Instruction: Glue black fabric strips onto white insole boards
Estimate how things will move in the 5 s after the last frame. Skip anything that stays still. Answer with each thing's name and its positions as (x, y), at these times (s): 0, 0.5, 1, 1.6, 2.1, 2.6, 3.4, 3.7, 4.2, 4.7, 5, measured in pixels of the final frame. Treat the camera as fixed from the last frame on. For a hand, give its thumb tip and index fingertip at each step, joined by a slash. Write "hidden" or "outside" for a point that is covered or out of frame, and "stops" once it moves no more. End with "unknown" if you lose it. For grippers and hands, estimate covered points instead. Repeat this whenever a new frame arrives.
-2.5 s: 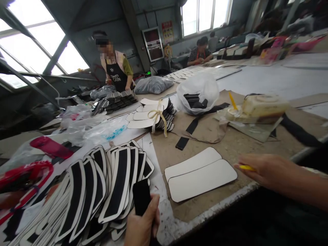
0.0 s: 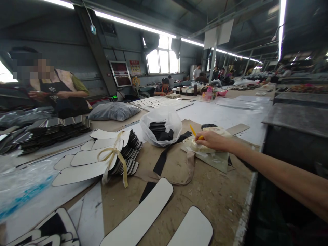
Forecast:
yellow-handled glue brush: (200, 138) (222, 142) outside outside outside outside outside outside outside outside outside
right hand: (197, 141)/(196, 142) (220, 137)/(219, 138) outside outside outside outside outside outside/(221, 245) outside outside outside

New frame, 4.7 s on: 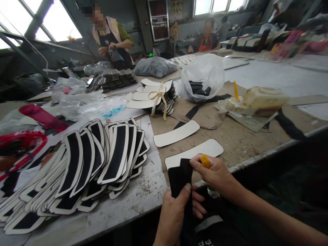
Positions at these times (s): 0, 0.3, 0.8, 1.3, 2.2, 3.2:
yellow-handled glue brush: (207, 166) (219, 181) (211, 149) (181, 155) (210, 147) (215, 141)
bunch of black fabric strips: (177, 183) (196, 187) (153, 177) (157, 164) (158, 162) (161, 161)
black fabric strip: (187, 174) (202, 171) (208, 164) (191, 164) stops
left hand: (190, 181)/(196, 186) (205, 185)/(210, 193) (168, 176)/(168, 181) (167, 168)/(166, 176) (169, 163)/(165, 173) (172, 162)/(169, 177)
right hand: (189, 165)/(193, 170) (203, 172)/(204, 179) (200, 153)/(208, 158) (180, 157)/(181, 157) (204, 151)/(207, 152) (208, 144)/(214, 144)

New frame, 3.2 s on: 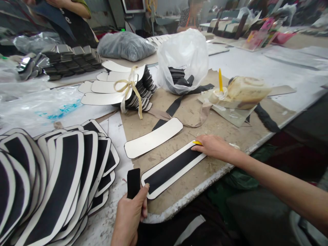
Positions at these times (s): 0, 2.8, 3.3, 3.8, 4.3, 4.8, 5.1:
yellow-handled glue brush: (200, 143) (210, 129) (237, 138) (164, 178) (187, 159) (198, 165) (200, 166)
white insole board: (154, 139) (163, 155) (166, 175) stops
bunch of black fabric strips: (134, 183) hidden (137, 193) (133, 194) stops
black fabric strip: (173, 169) (46, 193) stops
right hand: (193, 147)/(199, 147) (188, 131)/(198, 134) (233, 125)/(222, 133) (167, 164)/(169, 168) (183, 155)/(187, 157) (194, 166)/(190, 165) (193, 170)/(188, 169)

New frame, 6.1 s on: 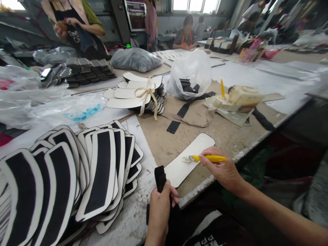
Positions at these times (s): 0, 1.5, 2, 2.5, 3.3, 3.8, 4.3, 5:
yellow-handled glue brush: (203, 159) hidden hidden (223, 177) (178, 162) (170, 163) (176, 165) (170, 165)
bunch of black fabric strips: (160, 178) hidden hidden (204, 203) (157, 176) (154, 174) (163, 174) (161, 172)
black fabric strip: hidden hidden hidden (207, 172) (191, 172) (186, 170) (182, 174) (178, 174)

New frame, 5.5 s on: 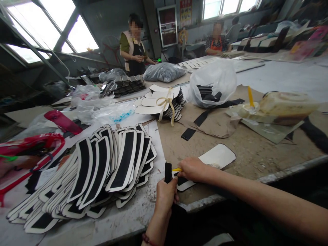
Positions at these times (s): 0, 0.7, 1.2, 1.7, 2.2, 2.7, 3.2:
yellow-handled glue brush: (178, 170) (221, 148) (219, 150) (220, 150) (234, 144) (241, 151) (227, 156)
white insole board: (206, 165) (206, 165) (206, 165) (206, 165) (205, 164) (197, 163) (179, 168)
bunch of black fabric strips: (168, 173) (165, 172) (166, 172) (168, 171) (167, 171) (149, 173) (137, 178)
black fabric strip: (186, 180) (196, 170) (195, 169) (197, 169) (198, 168) (195, 164) (186, 164)
left hand: (178, 176)/(177, 184) (176, 176)/(172, 184) (179, 174)/(174, 185) (181, 173)/(175, 189) (180, 173)/(174, 188) (165, 174)/(157, 185) (153, 178)/(143, 195)
right hand: (180, 175)/(182, 172) (218, 154)/(219, 155) (217, 154)/(219, 152) (216, 155)/(220, 153) (224, 145)/(231, 155) (225, 147)/(231, 151) (215, 143)/(217, 145)

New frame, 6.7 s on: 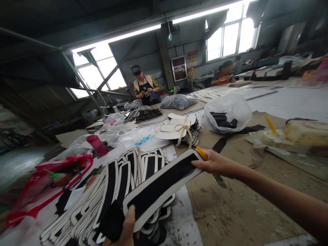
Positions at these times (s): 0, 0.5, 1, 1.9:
yellow-handled glue brush: (208, 161) (211, 160) (218, 164) (214, 161)
white insole board: (163, 186) (167, 181) (175, 175) (184, 183)
bunch of black fabric strips: hidden (117, 207) (130, 205) (150, 201)
black fabric strip: (163, 185) (167, 181) (174, 175) (184, 183)
right hand: (191, 164)/(195, 163) (194, 160)/(199, 160) (202, 154)/(207, 157) (213, 160)/(207, 159)

